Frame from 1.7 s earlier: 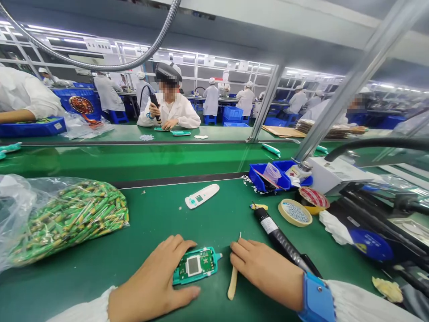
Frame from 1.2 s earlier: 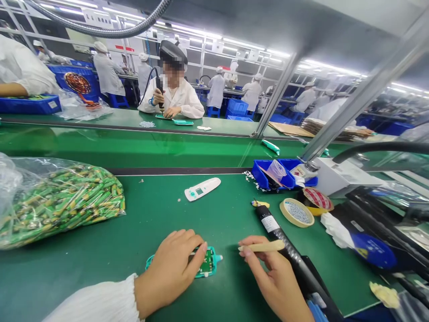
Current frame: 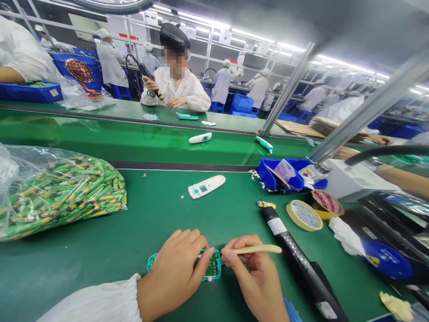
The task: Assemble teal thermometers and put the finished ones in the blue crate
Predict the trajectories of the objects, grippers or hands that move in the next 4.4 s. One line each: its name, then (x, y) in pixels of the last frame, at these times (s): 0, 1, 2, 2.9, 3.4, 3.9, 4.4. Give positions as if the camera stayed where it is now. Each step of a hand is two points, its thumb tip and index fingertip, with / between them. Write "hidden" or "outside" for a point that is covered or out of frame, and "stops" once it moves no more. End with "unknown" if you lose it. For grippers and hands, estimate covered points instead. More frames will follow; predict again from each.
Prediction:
cream-handled pick tool: (252, 250) (256, 255) (251, 253) (252, 250) (243, 251) (242, 259) (268, 280)
left hand: (211, 248)/(206, 258) (211, 248)/(206, 257) (210, 247)/(211, 253) (210, 287)/(209, 255) (210, 283)/(210, 252) (208, 280)/(211, 247) (208, 283)/(210, 248)
right hand: (227, 249)/(230, 253) (230, 248)/(230, 256) (226, 251)/(227, 255) (226, 247)/(232, 250) (218, 248)/(221, 251) (216, 250)/(216, 255) (237, 271)/(241, 277)

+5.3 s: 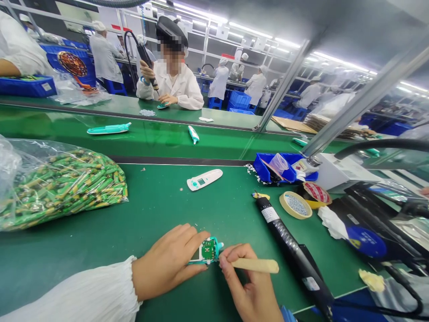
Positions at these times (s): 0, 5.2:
teal thermometer body with circuit board: (194, 252) (215, 259)
white thermometer front cover: (205, 180) (221, 273)
cream-handled pick tool: (251, 265) (252, 228)
right hand: (223, 259)/(226, 266) (239, 195)/(223, 225)

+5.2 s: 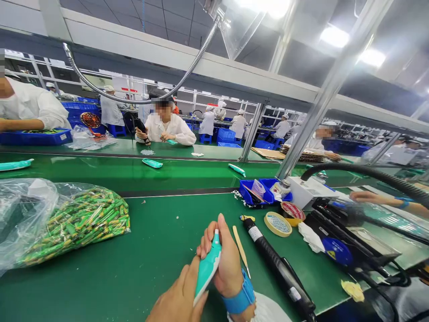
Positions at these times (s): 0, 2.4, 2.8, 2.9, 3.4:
teal thermometer body with circuit board: (207, 267) (215, 263) (215, 259) (203, 252) (207, 248)
white thermometer front cover: (212, 276) (207, 263) (208, 256) (210, 256) (211, 254)
right hand: (222, 213)/(212, 237) (222, 245)/(208, 233) (220, 239)/(210, 229) (217, 238)/(209, 228) (214, 235)/(205, 232)

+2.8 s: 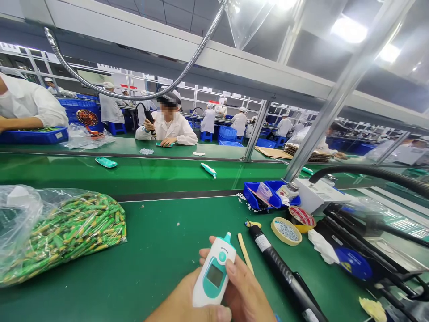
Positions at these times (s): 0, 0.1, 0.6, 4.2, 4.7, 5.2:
teal thermometer body with circuit board: (221, 282) (206, 271) (211, 265) (214, 244) (199, 246) (182, 248)
white thermometer front cover: (212, 278) (214, 276) (216, 273) (214, 249) (202, 248) (190, 246)
left hand: (235, 305)/(230, 270) (227, 297)/(223, 261) (207, 282)/(214, 246) (219, 255)/(214, 228) (213, 266)/(213, 220) (205, 257)/(204, 245)
right hand: (227, 258)/(214, 243) (223, 257)/(213, 240) (220, 252)/(208, 245) unknown

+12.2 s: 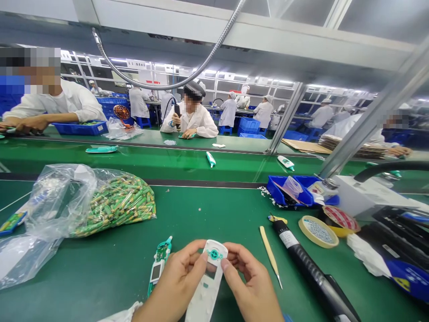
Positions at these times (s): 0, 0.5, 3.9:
cream-handled pick tool: (270, 254) (270, 254) (244, 311)
teal thermometer body with circuit board: (158, 267) (158, 267) (193, 306)
white thermometer front cover: (207, 283) (208, 286) (241, 274)
left hand: (214, 250)/(219, 246) (213, 255)/(218, 248) outside/(199, 280)
right hand: (221, 256)/(217, 249) (222, 257)/(216, 252) (221, 290)/(215, 289)

